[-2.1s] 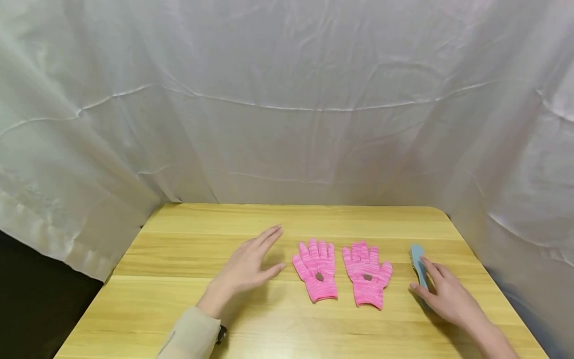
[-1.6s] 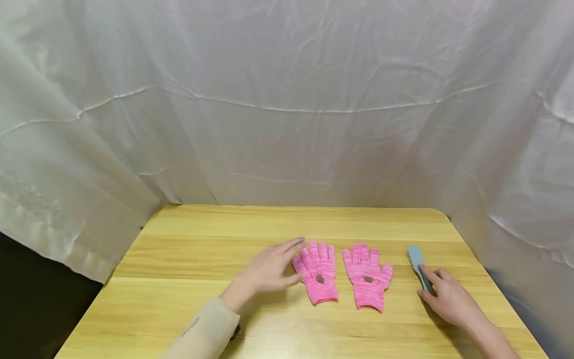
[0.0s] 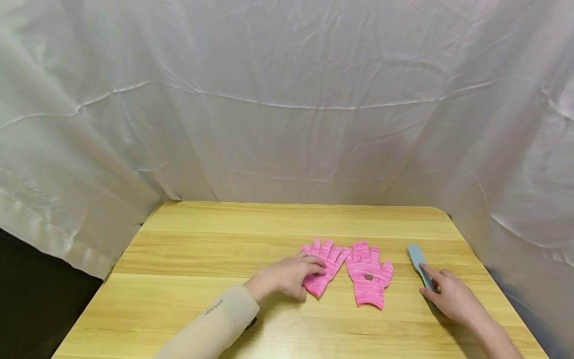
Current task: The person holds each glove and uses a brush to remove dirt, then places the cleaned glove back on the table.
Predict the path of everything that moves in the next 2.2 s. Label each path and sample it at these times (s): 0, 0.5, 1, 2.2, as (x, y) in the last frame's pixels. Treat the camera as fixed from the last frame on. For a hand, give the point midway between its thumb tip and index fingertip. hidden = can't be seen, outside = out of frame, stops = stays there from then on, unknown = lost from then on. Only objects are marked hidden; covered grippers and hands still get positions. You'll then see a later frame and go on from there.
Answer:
pink knit glove: (323, 266) (320, 265) (320, 262) (314, 253)
left hand: (315, 282) (314, 278) (312, 274) (302, 251)

